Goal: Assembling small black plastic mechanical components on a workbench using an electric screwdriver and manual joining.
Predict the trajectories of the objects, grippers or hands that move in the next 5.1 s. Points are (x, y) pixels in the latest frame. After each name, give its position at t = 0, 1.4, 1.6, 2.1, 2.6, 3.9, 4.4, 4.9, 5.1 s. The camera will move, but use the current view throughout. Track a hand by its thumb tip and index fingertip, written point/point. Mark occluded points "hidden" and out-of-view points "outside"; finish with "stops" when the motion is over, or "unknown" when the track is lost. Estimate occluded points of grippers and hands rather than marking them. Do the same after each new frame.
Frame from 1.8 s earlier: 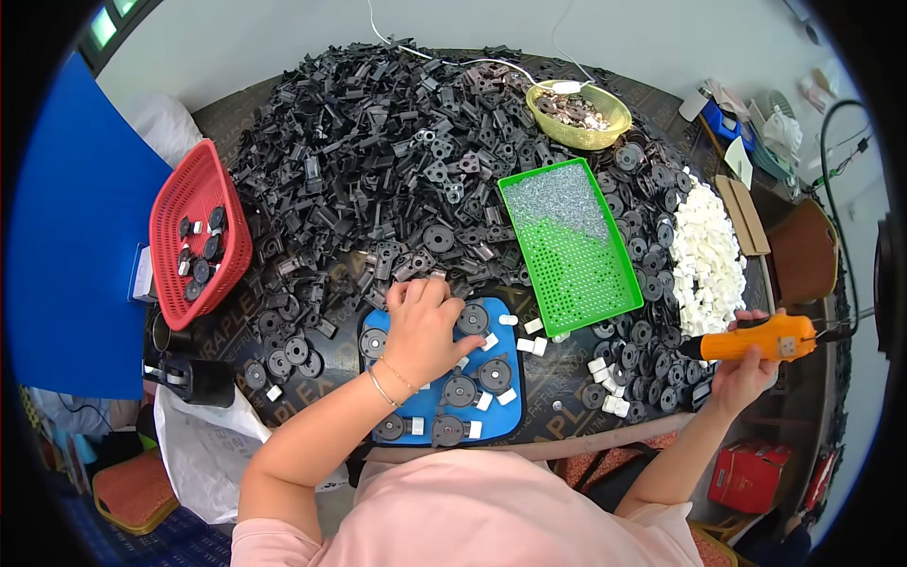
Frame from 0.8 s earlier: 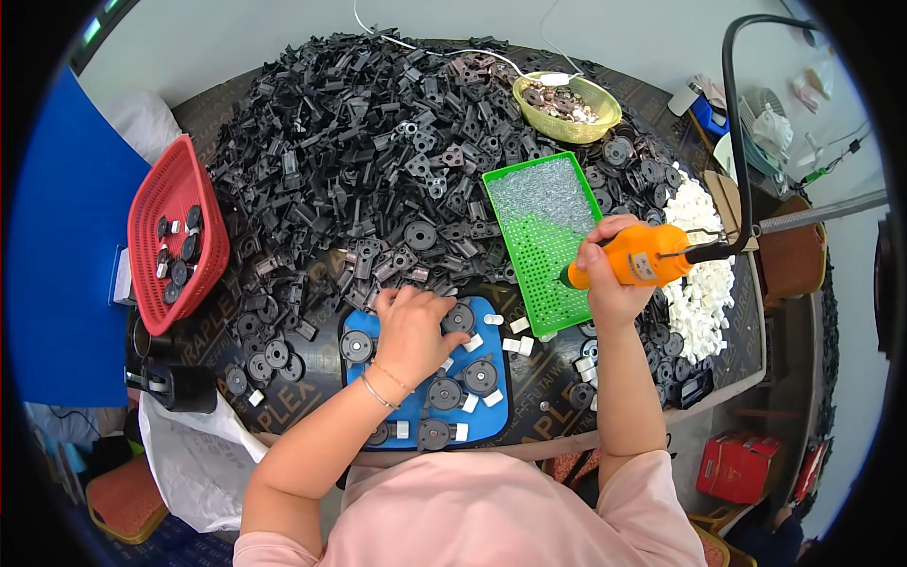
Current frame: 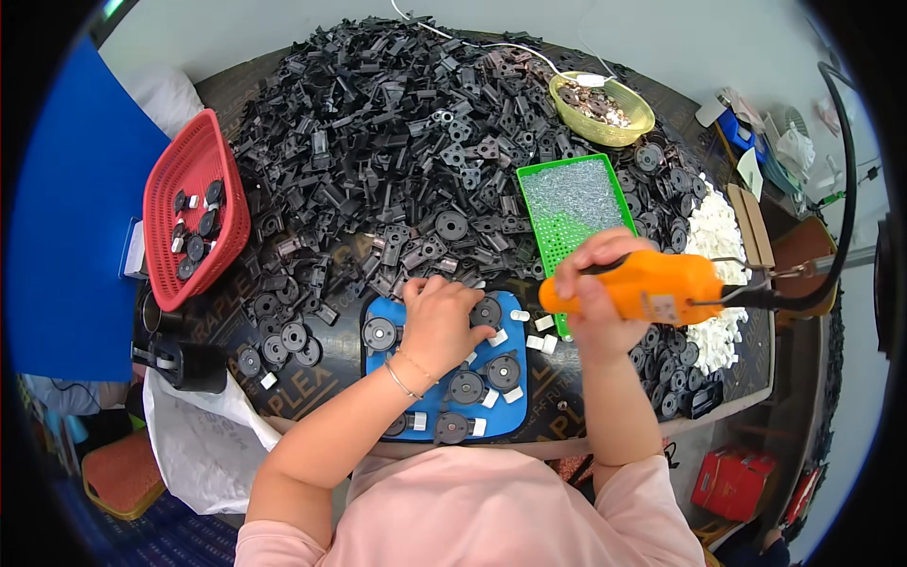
orange electric screwdriver: (638, 288) (663, 272) (663, 272) (675, 276) (568, 290) (659, 286) (672, 297) (587, 304) (576, 314)
right hand: (575, 277)/(602, 255) (619, 259)/(639, 246) (620, 259)/(638, 246) (632, 263)/(652, 247) (491, 292)/(510, 269) (617, 277)/(635, 263) (629, 287)/(644, 267) (509, 308)/(525, 291) (487, 315)/(502, 300)

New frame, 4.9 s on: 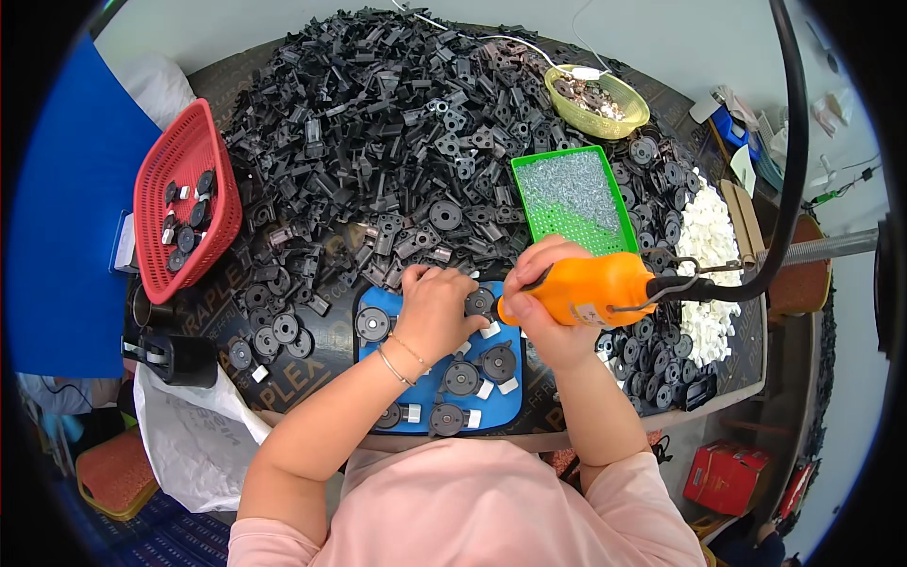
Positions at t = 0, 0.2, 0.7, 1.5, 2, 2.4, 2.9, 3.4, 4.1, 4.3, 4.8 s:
orange electric screwdriver: (584, 292) (573, 302) (684, 285) (668, 283) (676, 298) (622, 377) (607, 369) (628, 347) (667, 280) (660, 280) (655, 284)
black round assembly with white tab: (479, 303) (477, 304) (479, 303) (197, 224) hidden hidden hidden hidden hidden hidden hidden
black round assembly with white tab: (497, 363) (497, 363) (497, 363) (497, 363) (500, 362) (499, 360) (500, 359) (505, 359) (506, 339) stops
left hand: (479, 324)/(473, 293) (479, 319)/(473, 290) (480, 321)/(472, 290) (221, 230)/(198, 208) (505, 386)/(496, 343) (501, 378)/(490, 352) (501, 378)/(489, 354) (505, 377)/(496, 353) (506, 357)/(496, 333) (504, 358)/(495, 334) (503, 361)/(499, 327)
right hand: (506, 296)/(522, 278) (483, 303)/(499, 288) (635, 279)/(655, 257) (625, 275)/(642, 259) (635, 283)/(653, 271) (542, 380)/(570, 349) (527, 366)/(547, 347) (563, 355)/(582, 328) (625, 269)/(642, 253) (614, 274)/(631, 258) (605, 277)/(626, 263)

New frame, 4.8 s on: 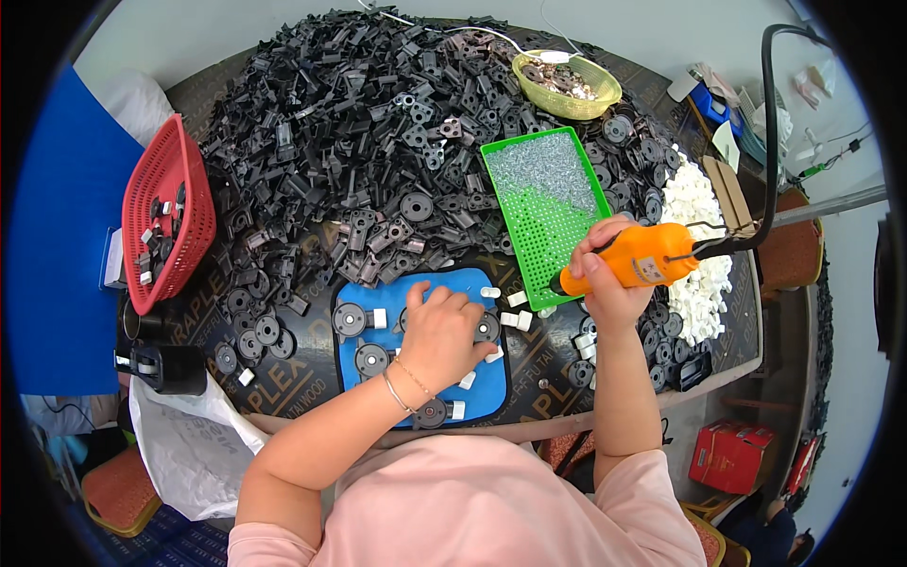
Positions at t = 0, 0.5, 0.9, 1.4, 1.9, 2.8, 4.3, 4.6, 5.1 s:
orange electric screwdriver: (632, 259) (640, 305) (599, 318) (593, 340) (613, 329) (627, 350) (594, 333) (672, 273) (647, 269)
left hand: (485, 350)/(478, 316) (487, 347)/(476, 323) (486, 349)/(480, 316) (486, 348)/(477, 324) (495, 350)/(490, 322) (490, 343)/(482, 339) (482, 346)/(483, 317) stops
right hand: (579, 257)/(599, 240) (577, 316)/(593, 284) (530, 329)/(547, 304) (516, 351)/(534, 322) (549, 339)/(566, 308) (555, 355)/(576, 324) (524, 339)/(541, 316) (610, 264)/(634, 247) (597, 259)/(613, 244)

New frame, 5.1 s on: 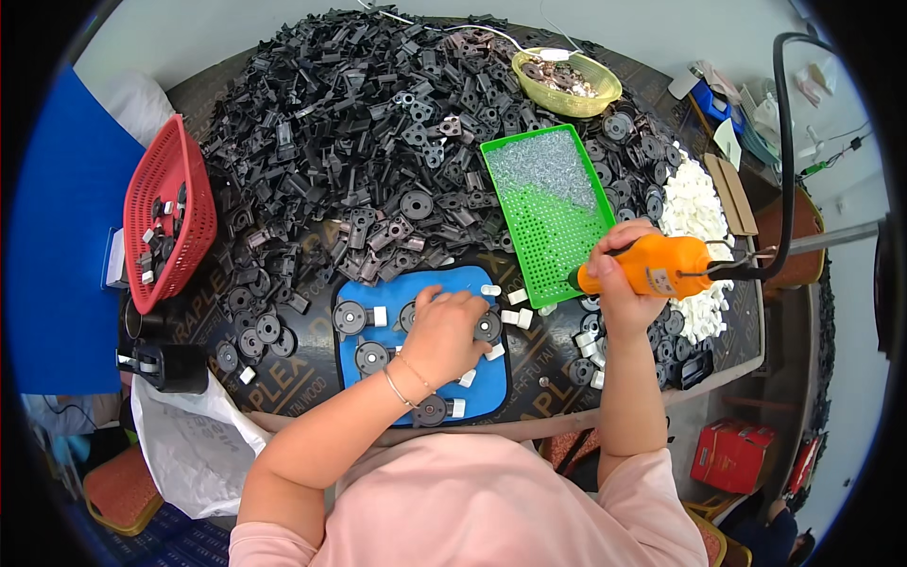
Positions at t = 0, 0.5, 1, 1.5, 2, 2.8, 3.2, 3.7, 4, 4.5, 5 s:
orange electric screwdriver: (648, 266) (646, 264) (602, 324) (582, 319) (585, 321) (609, 312) (659, 263) (650, 259) (666, 264) (528, 297) (497, 301)
left hand: (483, 347)/(484, 311) (483, 348)/(484, 312) (483, 345)/(483, 314) (483, 345)/(480, 324) (482, 347)/(483, 317) (481, 346)/(482, 317) (486, 339)/(483, 304) (487, 335)/(485, 290) (444, 346)/(438, 288) (423, 340)/(419, 302) (426, 336)/(420, 305)
right hand: (597, 256)/(613, 241) (597, 254)/(615, 241) (520, 330)/(539, 303) (497, 324)/(517, 297) (507, 324)/(528, 298) (513, 314)/(532, 291) (612, 251)/(630, 238) (605, 247)/(622, 235) (618, 254)/(637, 238) (448, 310)/(464, 287) (420, 320)/(427, 301)

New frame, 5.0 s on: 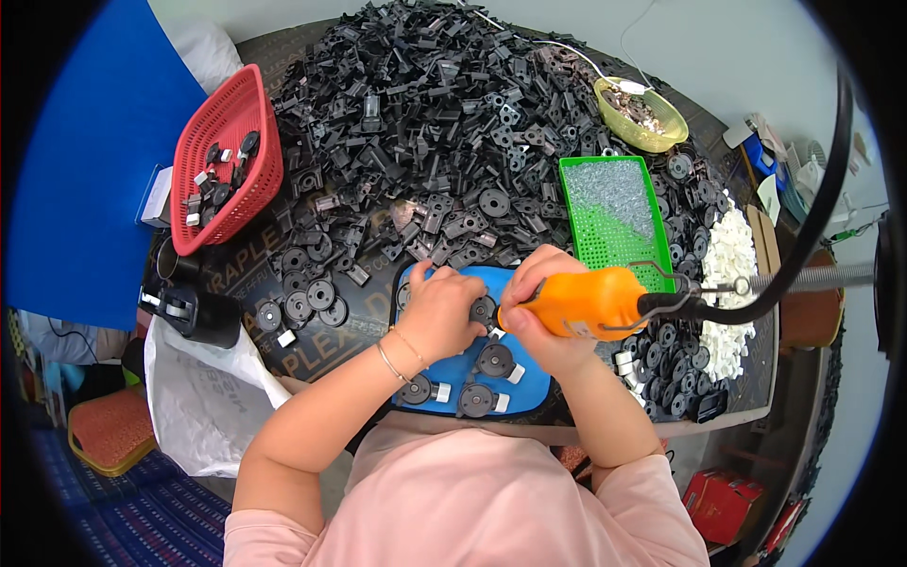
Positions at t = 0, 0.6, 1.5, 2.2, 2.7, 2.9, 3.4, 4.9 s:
orange electric screwdriver: (578, 303) (699, 310) (681, 315) (621, 283) (597, 286) (676, 287) (708, 286) (581, 287)
black round assembly with white tab: (480, 310) (497, 311) hidden (502, 307) (502, 307) (502, 308) (499, 306) (494, 309)
left hand: (478, 330)/(479, 299) (487, 333)/(497, 295) (524, 319)/(517, 315) (503, 329)/(493, 293) stops
right hand: (502, 310)/(515, 292) (661, 311)/(672, 282) (637, 318)/(651, 286) (556, 280)/(578, 259) (524, 285)/(542, 268) (618, 281)/(635, 254) (672, 270)/(688, 261) (502, 287)/(518, 272)

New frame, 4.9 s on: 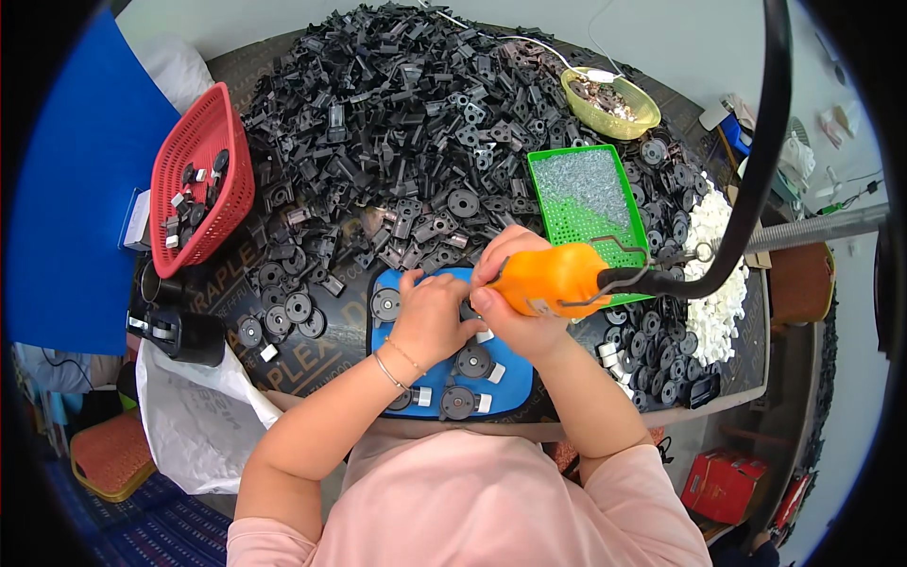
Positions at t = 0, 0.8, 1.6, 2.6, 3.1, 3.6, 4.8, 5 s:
orange electric screwdriver: (550, 282) (687, 282) (625, 368) (689, 337) (692, 278) (684, 270) (615, 340) (706, 285)
black round assembly with white tab: (473, 361) (473, 361) (475, 360) (480, 359) (501, 355) stops
left hand: (479, 324)/(470, 298) (484, 320)/(469, 289) (468, 380)/(479, 347) (472, 380)/(486, 345) (495, 381)/(508, 339) (500, 376)/(502, 341) (501, 374)/(494, 349) (500, 376)/(497, 346)
right hand: (469, 288)/(484, 271) (650, 267)/(666, 255) (559, 376)/(578, 343) (637, 336)/(653, 305) (658, 260)/(677, 249) (648, 255)/(664, 247) (543, 353)/(565, 324) (669, 271)/(685, 258)

